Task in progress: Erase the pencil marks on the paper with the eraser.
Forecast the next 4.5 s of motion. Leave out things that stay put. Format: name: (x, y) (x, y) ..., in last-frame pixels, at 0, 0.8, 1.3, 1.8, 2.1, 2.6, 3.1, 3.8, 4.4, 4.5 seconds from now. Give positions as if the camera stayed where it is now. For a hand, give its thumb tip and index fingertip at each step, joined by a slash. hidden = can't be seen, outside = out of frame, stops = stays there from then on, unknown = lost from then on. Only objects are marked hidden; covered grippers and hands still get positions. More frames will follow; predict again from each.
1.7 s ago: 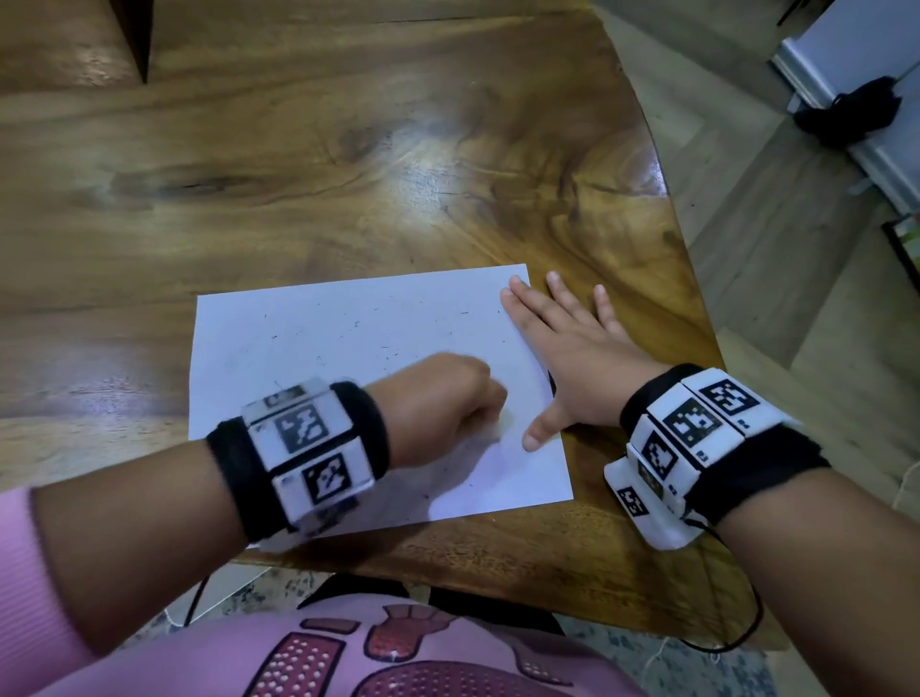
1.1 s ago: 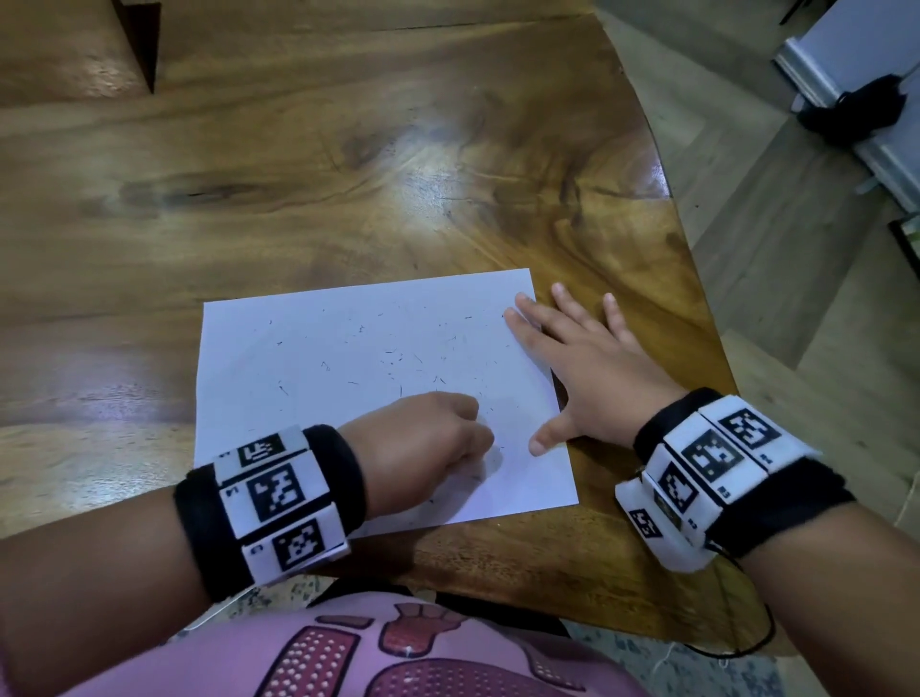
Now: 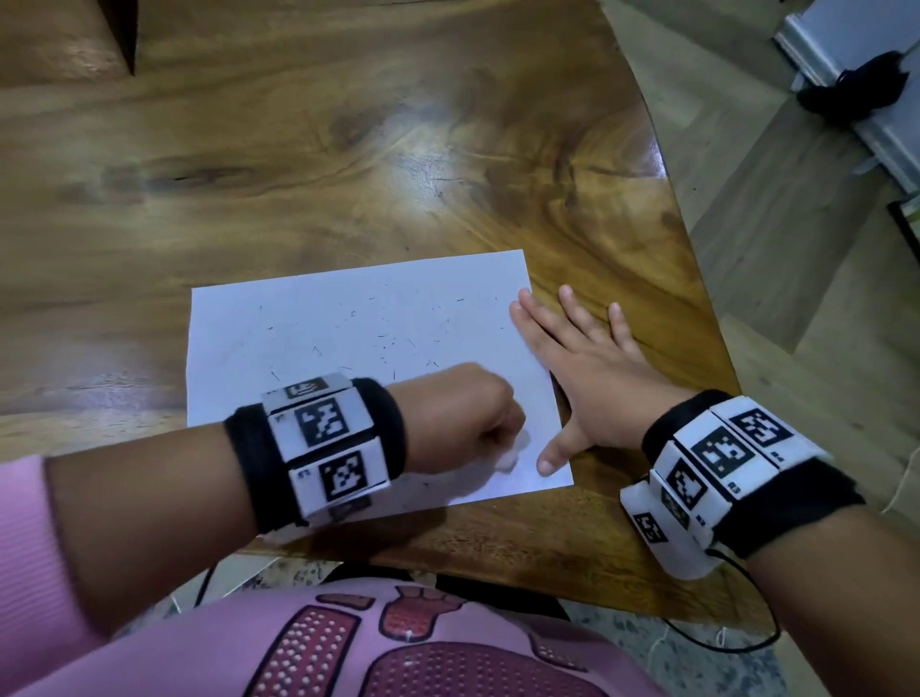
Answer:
white sheet of paper: (369, 379) (369, 379) (369, 379) (352, 406) (355, 351) (348, 346) stops
small white eraser: (505, 457) (507, 450) (530, 354) (518, 411) (510, 378) (509, 397) (477, 431) (504, 390) (501, 359) (497, 392)
left hand: (507, 438)/(496, 448) (499, 440)/(485, 449) (537, 349)/(528, 353) (508, 397)/(511, 402) (509, 373)/(507, 367) (502, 391)/(494, 396) (472, 422)/(460, 429) (496, 373)/(499, 388) (508, 352)/(497, 351) (496, 383)/(482, 392)
right hand: (531, 484)/(511, 301) (534, 468)/(515, 298) (549, 464)/(522, 312) (548, 475)/(507, 323) (530, 455)/(510, 302) (513, 455)/(506, 296) (509, 459)/(502, 298) (512, 461)/(503, 299) (499, 451)/(513, 316) (501, 452)/(512, 318)

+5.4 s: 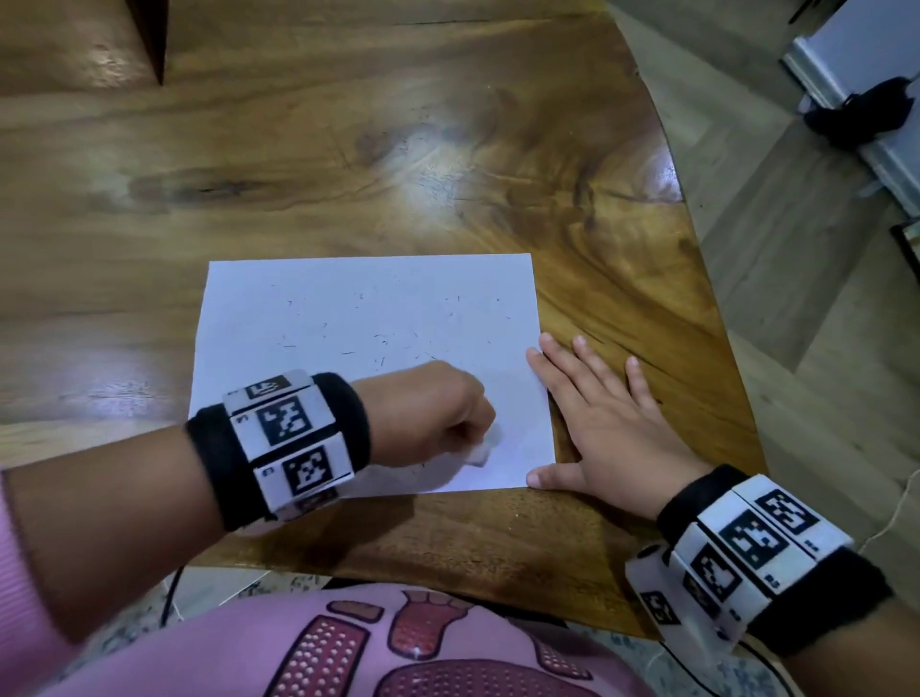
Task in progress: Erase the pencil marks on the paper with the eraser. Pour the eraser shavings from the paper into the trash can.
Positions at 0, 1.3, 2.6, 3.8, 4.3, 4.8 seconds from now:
white sheet of paper: (372, 368) (372, 368) (372, 368) (359, 377) (310, 389) (73, 529)
small white eraser: (477, 453) (482, 397) (376, 227) (352, 217) stops
left hand: (458, 437)/(462, 446) (470, 385)/(471, 393) (380, 220)/(384, 216) (229, 376)/(187, 388) (157, 415)/(172, 409) outside
right hand: (516, 476)/(531, 339) (515, 475)/(527, 338) (514, 474)/(527, 337) (477, 395)/(539, 334) (469, 363)/(513, 308) (313, 392)/(309, 403)

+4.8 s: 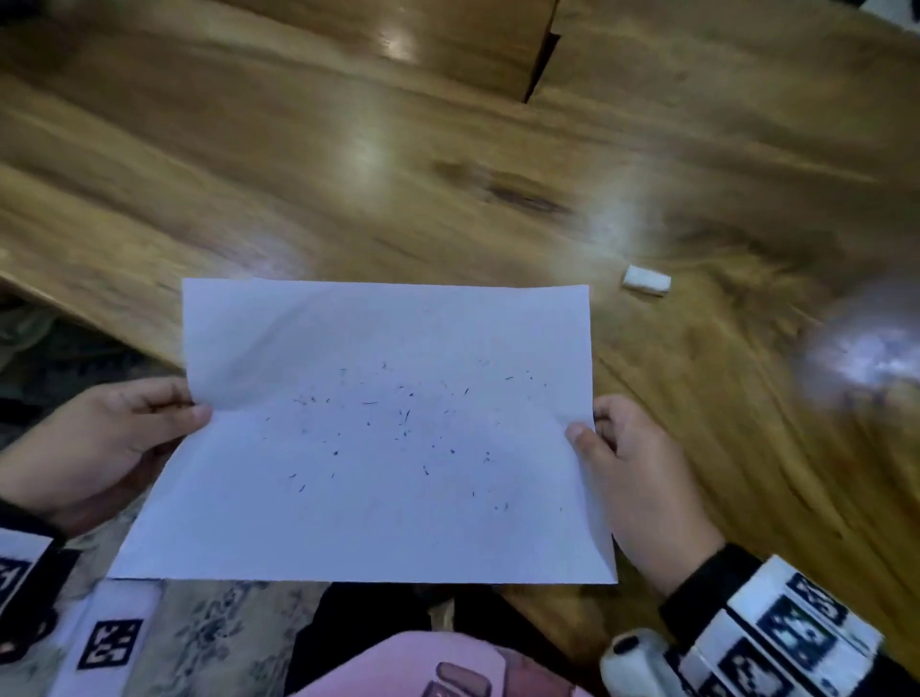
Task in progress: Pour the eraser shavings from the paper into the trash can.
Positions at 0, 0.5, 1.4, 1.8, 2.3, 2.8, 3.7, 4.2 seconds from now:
white sheet of paper: (382, 430) (128, 554) (220, 564) (214, 544) (228, 537) (228, 540) (235, 523) (256, 535)
left hand: (207, 435)/(239, 414) outside (148, 635)/(151, 607) (193, 597)/(198, 571) (217, 576)/(223, 551) (215, 575)/(218, 548) (210, 562)/(211, 553) (193, 578)/(204, 560)
right hand: (567, 417)/(558, 425) (297, 468)/(295, 466) (312, 479)/(306, 480) (259, 504)/(265, 463) (233, 526)/(248, 489) (244, 531)/(246, 502) (213, 581)/(209, 546) (291, 519)/(304, 501)

